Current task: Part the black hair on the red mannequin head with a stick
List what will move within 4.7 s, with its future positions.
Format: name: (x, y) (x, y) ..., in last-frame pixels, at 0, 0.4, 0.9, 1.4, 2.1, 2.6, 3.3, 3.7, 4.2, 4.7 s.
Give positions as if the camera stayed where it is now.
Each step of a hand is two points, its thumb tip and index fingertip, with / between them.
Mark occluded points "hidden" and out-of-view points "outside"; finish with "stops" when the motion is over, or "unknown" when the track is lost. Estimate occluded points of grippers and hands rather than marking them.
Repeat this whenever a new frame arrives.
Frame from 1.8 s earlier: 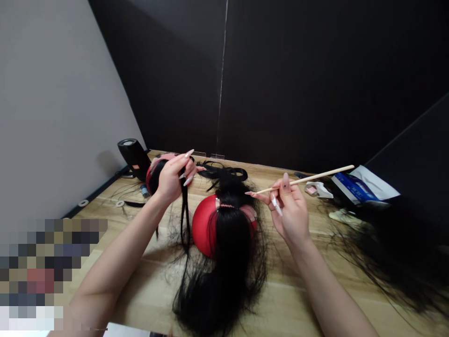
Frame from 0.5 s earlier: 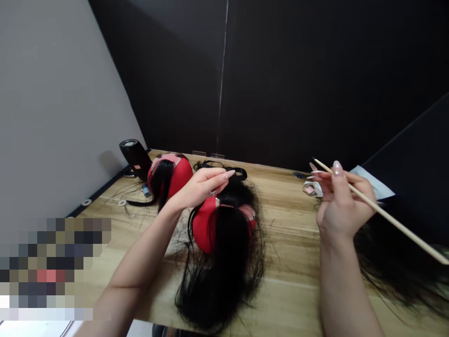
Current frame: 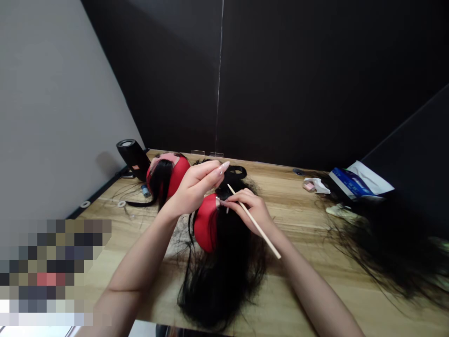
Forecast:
long wooden stick: (253, 221) (306, 199) (320, 189) (316, 186) (317, 198) (269, 187) (268, 186) (269, 185) (272, 203) (268, 241)
long lock of black hair: (191, 223) (188, 203) (191, 199) (193, 205) (190, 223) (189, 215) stops
left hand: (225, 169)/(216, 187) (201, 147)/(196, 165) (204, 154)/(214, 155) (209, 161)/(202, 168) (232, 216)/(228, 226) (225, 232)/(220, 238) stops
right hand: (225, 203)/(224, 204) (274, 176)/(274, 180) (287, 176)/(290, 175) (296, 178)/(303, 178) (288, 171)/(287, 160) (242, 192)/(239, 198) (246, 191)/(244, 199) (242, 191)/(245, 197) (238, 204)/(235, 207) (236, 212)/(233, 216)

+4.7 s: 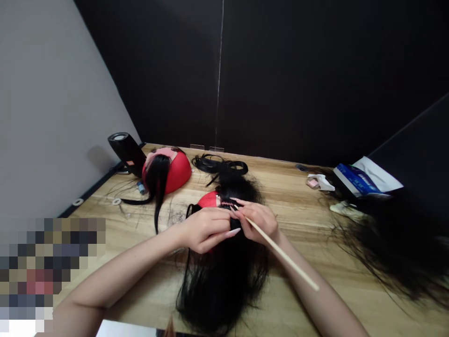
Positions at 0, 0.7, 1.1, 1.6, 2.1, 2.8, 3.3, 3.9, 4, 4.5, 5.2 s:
long wooden stick: (274, 246) (273, 256) (297, 246) (324, 205) (282, 193) (278, 188) (276, 186) stops
right hand: (239, 213)/(235, 217) (240, 219)/(233, 220) (249, 213)/(244, 217) (268, 190)/(265, 193) (243, 196)/(243, 200) (240, 198)/(242, 201) (240, 197)/(241, 200) (240, 195)/(240, 199) (239, 195)/(240, 200) (240, 194)/(242, 199) (251, 187)/(246, 195)

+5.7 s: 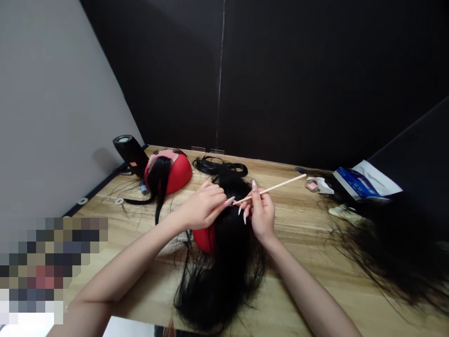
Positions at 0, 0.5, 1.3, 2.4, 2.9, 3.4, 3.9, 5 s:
long lock of black hair: (189, 236) (190, 232) (191, 233) (190, 221) stops
left hand: (229, 202)/(221, 211) (236, 205)/(226, 208) (232, 208)/(227, 211) (236, 193)/(219, 203) (235, 190)/(219, 200) (235, 188)/(219, 198) (231, 184)/(217, 197) (231, 187)/(216, 201)
right hand: (254, 187)/(249, 197) (256, 185)/(252, 196) (257, 183)/(252, 195) (249, 184)/(247, 194) (249, 185)/(249, 196) (248, 185)/(248, 195) (249, 189)/(246, 196) (244, 196)/(239, 205)

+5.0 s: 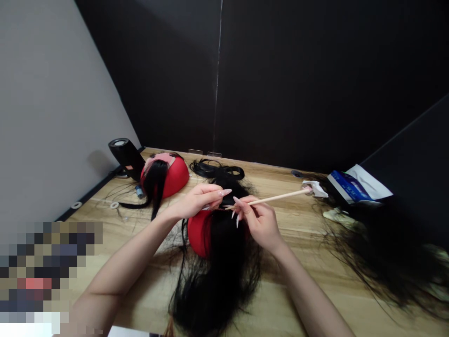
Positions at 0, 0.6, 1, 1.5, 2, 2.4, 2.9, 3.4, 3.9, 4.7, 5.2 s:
long wooden stick: (269, 199) (265, 190) (272, 193) (278, 195) (333, 195) (358, 200) (328, 204) (258, 220) (291, 198) (244, 219) (273, 197)
long lock of black hair: (184, 227) (183, 231) (183, 231) (182, 230) (181, 225) (182, 238) (181, 225) (181, 223) (183, 222) (227, 205) (221, 181)
left hand: (226, 193)/(211, 208) (232, 199)/(217, 212) (231, 194)/(217, 210) (222, 192)/(211, 208) (206, 176)/(196, 194) (238, 208)/(220, 225) (215, 182)/(205, 203) (212, 174)/(204, 196) (215, 177)/(207, 193) (234, 209)/(222, 228) (191, 166)/(190, 187)
right hand: (239, 202)/(234, 210) (241, 196)/(243, 203) (247, 196)/(243, 204) (249, 196)/(245, 205) (286, 193)/(274, 204) (338, 190)/(307, 199) (292, 177)/(287, 177) (239, 199)/(235, 200) (277, 179)/(276, 182) (233, 203)/(223, 202) (262, 183)/(256, 181)

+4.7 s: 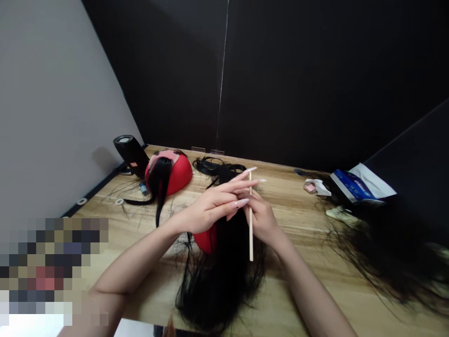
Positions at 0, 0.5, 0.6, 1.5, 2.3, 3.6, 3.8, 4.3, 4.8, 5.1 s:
long wooden stick: (251, 215) (279, 194) (282, 192) (309, 198) (270, 211) (271, 192) (270, 192) (268, 185) stops
long lock of black hair: (235, 201) (228, 178) (221, 176) (195, 202) (184, 213) stops
left hand: (244, 205)/(231, 224) (201, 162)/(199, 183) (192, 155)/(190, 175) (227, 192)/(219, 206) (243, 246)/(234, 250) stops
right hand: (239, 200)/(230, 199) (268, 181)/(261, 178) (271, 180)/(265, 179) (304, 174)/(277, 168) (245, 196)/(236, 195) (244, 194)/(241, 202) (243, 196)/(241, 202) (243, 192)/(242, 201) (240, 194)/(239, 203) (239, 194)/(238, 204)

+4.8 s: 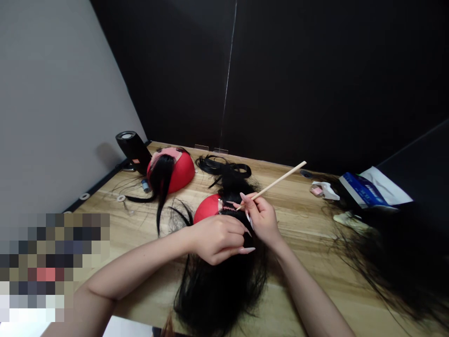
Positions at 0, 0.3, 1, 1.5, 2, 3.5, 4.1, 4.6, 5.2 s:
long wooden stick: (271, 186) (272, 186) (273, 189) (274, 192) (275, 194) (268, 190) (265, 186) (276, 187) (289, 190)
long lock of black hair: (186, 214) (186, 214) (186, 214) (186, 222) (186, 223) (191, 225) stops
left hand: (246, 252)/(235, 255) (246, 253)/(234, 256) (246, 253)/(233, 256) (236, 209)/(228, 212) (233, 213)/(231, 213) (237, 197)/(221, 209) (236, 189)/(222, 202) stops
right hand: (243, 196)/(242, 206) (243, 196)/(241, 206) (250, 194)/(244, 204) (255, 192)/(251, 198) (259, 192)/(253, 199) (253, 190)/(250, 199) (250, 188)/(248, 199) (260, 189)/(253, 198) (260, 197)/(255, 205)

